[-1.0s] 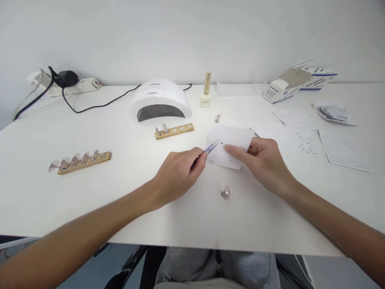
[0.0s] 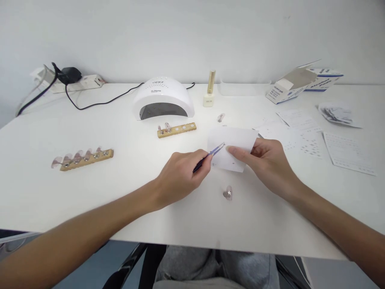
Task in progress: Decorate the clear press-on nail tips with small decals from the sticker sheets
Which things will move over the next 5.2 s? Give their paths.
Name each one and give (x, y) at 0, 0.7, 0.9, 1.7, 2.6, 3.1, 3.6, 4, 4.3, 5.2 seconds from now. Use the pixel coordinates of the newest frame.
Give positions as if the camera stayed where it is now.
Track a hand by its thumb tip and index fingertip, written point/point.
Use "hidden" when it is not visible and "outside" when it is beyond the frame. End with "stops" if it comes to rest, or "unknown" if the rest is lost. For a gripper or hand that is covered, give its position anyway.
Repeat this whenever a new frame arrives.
left hand: (210, 158)/(207, 166) (210, 160)/(207, 170) (210, 160)/(206, 171) (210, 161)/(205, 173) (212, 161)/(202, 173) (212, 161)/(201, 173) (214, 161)/(202, 172) (214, 160)/(203, 171) (211, 155)/(209, 165) (213, 155)/(210, 165)
right hand: (230, 149)/(234, 158) (232, 148)/(230, 152) (234, 149)/(229, 151) (236, 152)/(230, 148) (235, 150)/(234, 155) (234, 151)/(234, 155) (234, 151)/(234, 156) (234, 150)/(234, 154) (236, 146)/(236, 151) (236, 146)/(234, 154)

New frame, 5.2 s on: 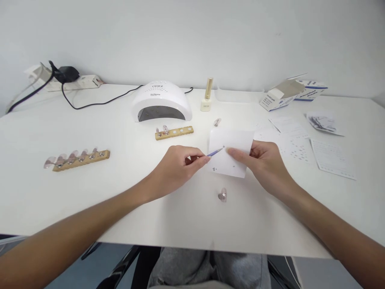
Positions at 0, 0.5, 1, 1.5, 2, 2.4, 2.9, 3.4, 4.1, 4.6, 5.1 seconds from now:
white sticker sheet with a few decals: (230, 153) (229, 153) (238, 145) (246, 152) (241, 148) stops
clear pinkish nail tip on a metal stand: (223, 195) (223, 195) (223, 195) (223, 195) (224, 198) (224, 185) (224, 164) stops
left hand: (209, 158)/(206, 168) (209, 158)/(205, 168) (210, 157)/(206, 167) (207, 155)/(206, 163) (207, 154)/(205, 159) (204, 152)/(204, 159) (210, 163)/(207, 165) stops
right hand: (230, 150)/(229, 157) (229, 151)/(229, 158) (236, 144)/(247, 153) (252, 156)/(262, 161) (220, 201)/(219, 199) (219, 187)/(221, 187) (224, 166)/(222, 167) (224, 164)/(223, 166) stops

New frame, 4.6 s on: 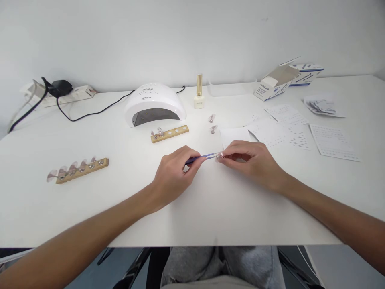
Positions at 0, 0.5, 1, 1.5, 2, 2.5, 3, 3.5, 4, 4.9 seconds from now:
purple tweezers: (202, 158) (203, 158) (199, 148) (190, 147) (189, 146) (188, 145) (185, 144) (180, 138) (184, 141) (187, 147)
clear pinkish nail tip on a metal stand: (220, 156) (220, 157) (219, 159) (212, 183) (212, 185) (212, 182) (213, 182) (213, 189) (215, 199) (215, 199)
left hand: (203, 158)/(200, 162) (204, 159)/(200, 162) (202, 153)/(206, 155) (193, 138)/(191, 138) (197, 141)/(194, 139) (198, 145)/(193, 144) (195, 144)/(190, 142) (189, 135)/(184, 135) (192, 138)/(188, 138) (195, 141)/(195, 140)
right hand: (222, 158)/(220, 161) (221, 160)/(218, 160) (221, 163)/(219, 162) (218, 189)/(212, 186) (217, 187)/(212, 187) (217, 187)/(211, 187) (218, 185)/(213, 184) (218, 191)/(211, 191) (213, 204)/(210, 202) (236, 140)/(243, 123)

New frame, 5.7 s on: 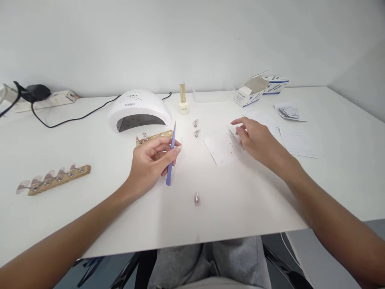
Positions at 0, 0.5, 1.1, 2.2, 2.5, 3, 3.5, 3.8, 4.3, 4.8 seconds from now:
purple tweezers: (172, 154) (172, 154) (175, 153) (183, 163) stops
white sticker sheet with a few decals: (222, 148) (220, 150) (207, 141) (207, 152) stops
left hand: (180, 149)/(179, 146) (180, 150)/(180, 148) (182, 154)/(183, 157) (185, 164)/(171, 177) stops
right hand: (236, 129)/(231, 126) (220, 153)/(224, 127) (220, 145)/(207, 132) (205, 153)/(203, 153) stops

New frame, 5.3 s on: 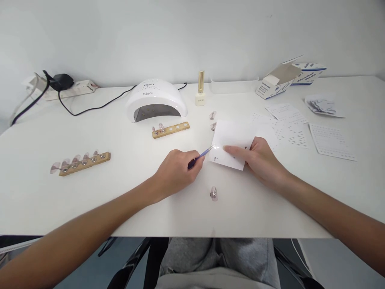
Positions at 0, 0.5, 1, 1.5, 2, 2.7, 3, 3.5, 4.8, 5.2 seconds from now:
purple tweezers: (200, 157) (200, 157) (201, 157) (201, 156) (201, 156) (201, 154) (201, 156) (195, 151) (192, 145) (186, 145)
white sticker sheet with a few decals: (233, 145) (232, 146) (231, 147) (231, 147) (230, 147) (235, 146) (237, 144) (253, 128) (245, 130) (245, 130)
clear pinkish nail tip on a metal stand: (214, 193) (214, 193) (214, 193) (214, 193) (214, 193) (214, 193) (214, 193) (214, 193) (209, 194) (210, 160)
left hand: (201, 158)/(189, 170) (201, 159)/(188, 170) (202, 159)/(189, 170) (201, 159)/(188, 169) (202, 159)/(189, 169) (205, 155)/(200, 167) (205, 156)/(201, 168) (201, 152)/(199, 162) (195, 147)/(195, 159) (192, 144)/(194, 157)
right hand: (227, 146)/(225, 150) (227, 147)/(221, 146) (227, 147)/(223, 148) (226, 147)/(223, 149) (225, 147)/(222, 148) (226, 148)/(224, 147) (227, 147)/(232, 154) (252, 131)/(277, 145) (207, 192)/(209, 194) (209, 160)/(212, 159)

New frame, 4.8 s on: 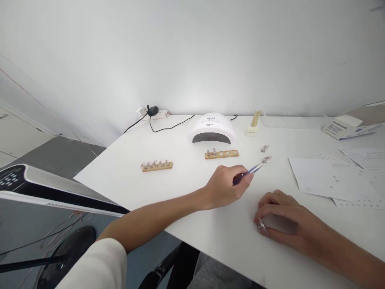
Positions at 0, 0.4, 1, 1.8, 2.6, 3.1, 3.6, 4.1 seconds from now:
purple tweezers: (248, 173) (244, 171) (247, 172) (251, 179) (251, 179) (250, 180) (247, 175) (244, 163)
clear pinkish nail tip on a metal stand: (262, 228) (264, 191) (268, 176) (271, 175) (271, 176) (271, 177) (273, 174) (271, 183)
left hand: (252, 175)/(249, 186) (252, 172)/(249, 184) (251, 174)/(253, 176) (253, 180)/(253, 183) (252, 180)/(252, 184) (250, 180)/(250, 185) (249, 176)/(248, 181) (249, 155)/(243, 153)
right hand: (259, 225)/(259, 228) (264, 191)/(266, 191) (268, 179)/(269, 178) (272, 179)/(271, 178) (273, 179)/(271, 177) (280, 178)/(271, 179) (277, 178)/(273, 178) (270, 191)/(275, 192)

